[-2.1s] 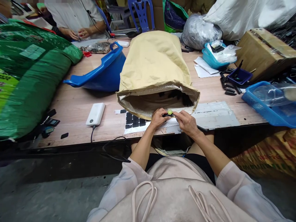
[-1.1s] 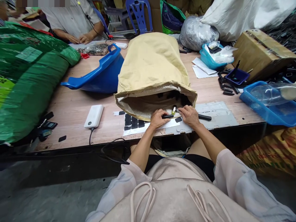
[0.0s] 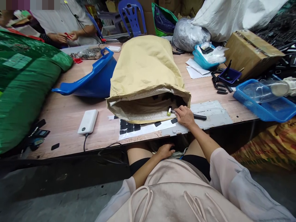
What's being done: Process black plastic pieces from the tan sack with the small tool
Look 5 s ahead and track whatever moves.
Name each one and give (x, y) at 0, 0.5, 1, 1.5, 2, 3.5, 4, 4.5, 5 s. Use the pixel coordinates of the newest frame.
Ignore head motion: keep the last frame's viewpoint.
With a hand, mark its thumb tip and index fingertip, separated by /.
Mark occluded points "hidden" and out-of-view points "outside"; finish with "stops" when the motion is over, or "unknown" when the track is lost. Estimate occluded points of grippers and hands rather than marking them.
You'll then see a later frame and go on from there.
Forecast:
small hammer with yellow-green tip and black handle: (186, 115) (187, 115) (187, 115) (186, 115) (187, 114) (184, 119) (183, 119) (182, 123) (186, 118)
black plastic piece: hidden hidden hidden (158, 115) (165, 114) (166, 115) (165, 115) (163, 115) (166, 116)
left hand: (174, 151)/(176, 147) (177, 100)/(176, 102) unknown
right hand: (176, 113)/(174, 111) (177, 114)/(175, 112) (177, 114)/(175, 112) (177, 113)/(175, 112) (178, 110)/(176, 108) (176, 115)/(172, 111) (175, 115)/(171, 112) (173, 117)/(168, 114) (177, 113)/(173, 109)

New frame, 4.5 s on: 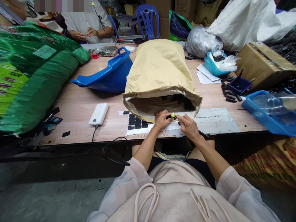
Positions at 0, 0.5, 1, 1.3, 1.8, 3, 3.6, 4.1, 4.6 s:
small hammer with yellow-green tip and black handle: (189, 126) (194, 122) (194, 118) (194, 118) (193, 118) (193, 118) (193, 118) (195, 118) (187, 124)
black plastic piece: (170, 117) (173, 117) (172, 117) (175, 121) hidden hidden hidden hidden hidden
left hand: (172, 118)/(173, 116) (172, 118)/(173, 116) (172, 119)/(173, 116) (176, 123)/(176, 121) (176, 149)/(176, 145) unknown
right hand: (180, 119)/(176, 115) (185, 116)/(181, 112) (185, 114)/(182, 111) (184, 114)/(183, 112) (184, 114)/(183, 112) (184, 114)/(182, 113) (184, 114)/(182, 112) (184, 113)/(182, 110) (178, 118)/(174, 113)

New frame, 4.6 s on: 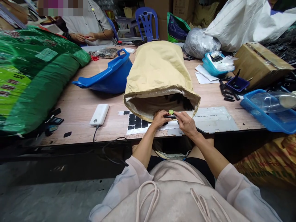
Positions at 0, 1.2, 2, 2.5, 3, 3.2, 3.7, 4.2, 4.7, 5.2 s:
small hammer with yellow-green tip and black handle: (186, 123) (192, 116) (192, 116) (192, 116) (192, 117) (192, 117) (192, 116) (192, 117) (187, 123) (190, 122)
black plastic piece: hidden hidden hidden hidden hidden (166, 108) (172, 118) stops
left hand: (170, 119)/(170, 117) (170, 120)/(170, 117) (171, 148)/(173, 145) (172, 107)/(173, 107) (167, 95)/(167, 99) (168, 109)/(165, 109) (171, 119)/(170, 117) stops
right hand: (177, 117)/(173, 113) (182, 113)/(180, 111) (182, 113)/(181, 112) (182, 113)/(181, 112) (181, 113)/(181, 113) (182, 113)/(181, 113) (182, 113)/(181, 112) (182, 112)/(178, 108) (177, 118)/(172, 114) (180, 117)/(176, 113)

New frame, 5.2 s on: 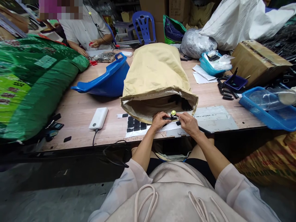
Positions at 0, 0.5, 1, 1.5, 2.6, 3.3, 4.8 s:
small hammer with yellow-green tip and black handle: (189, 123) (193, 118) stops
black plastic piece: (170, 118) (170, 120) (178, 135) hidden hidden hidden hidden
left hand: (170, 121)/(169, 118) (169, 123)/(168, 119) (179, 138)/(178, 135) (174, 151)/(175, 146) unknown
right hand: (179, 117)/(175, 114) (182, 114)/(179, 111) (182, 114)/(180, 112) (182, 115)/(180, 113) (182, 115)/(180, 113) (182, 114)/(180, 113) (193, 142)/(194, 142)

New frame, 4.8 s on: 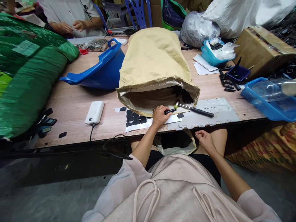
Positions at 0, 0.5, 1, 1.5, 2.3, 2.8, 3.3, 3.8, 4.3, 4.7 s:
small hammer with yellow-green tip and black handle: (194, 110) (194, 110) (194, 110) (194, 111) (194, 114) (189, 121) (186, 128) (189, 127) (196, 113) (196, 111)
black plastic piece: (170, 111) (170, 111) (170, 111) (170, 113) (170, 114) (172, 117) stops
left hand: (170, 113)/(170, 110) (170, 113)/(170, 111) (170, 113)/(170, 111) (170, 115)/(169, 112) (170, 117)/(170, 112) (172, 119)/(173, 115) stops
right hand: (193, 134)/(194, 134) (178, 150)/(177, 152) (177, 150)/(177, 151) (191, 112)/(190, 107) (189, 111)/(188, 110) (189, 121)/(185, 114) (184, 126)/(179, 118) (186, 126)/(181, 118) (192, 110)/(188, 105) (190, 109)/(186, 104)

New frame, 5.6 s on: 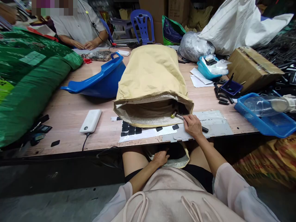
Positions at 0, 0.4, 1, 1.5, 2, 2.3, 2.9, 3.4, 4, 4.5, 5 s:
small hammer with yellow-green tip and black handle: (190, 123) (190, 122) (190, 123) (189, 122) (183, 134) (182, 139) (188, 132) (189, 124) stops
black plastic piece: hidden hidden (162, 109) (165, 127) (165, 127) (164, 127) (166, 127) (165, 127) hidden hidden hidden
left hand: (169, 157)/(170, 151) (173, 111)/(175, 113) (165, 109)/(165, 107) (166, 129)/(166, 126) (167, 129)/(167, 125) (167, 128)/(167, 125) (166, 128)/(167, 125) (166, 127)/(166, 125) (170, 156)/(172, 153) (177, 115)/(178, 116) (168, 109)/(167, 107)
right hand: (185, 120)/(182, 117) (184, 120)/(182, 118) (184, 121)/(183, 118) (184, 120)/(182, 117) (180, 130)/(176, 125) (179, 136)/(173, 129) (183, 127)/(180, 122) (183, 121)/(181, 117) stops

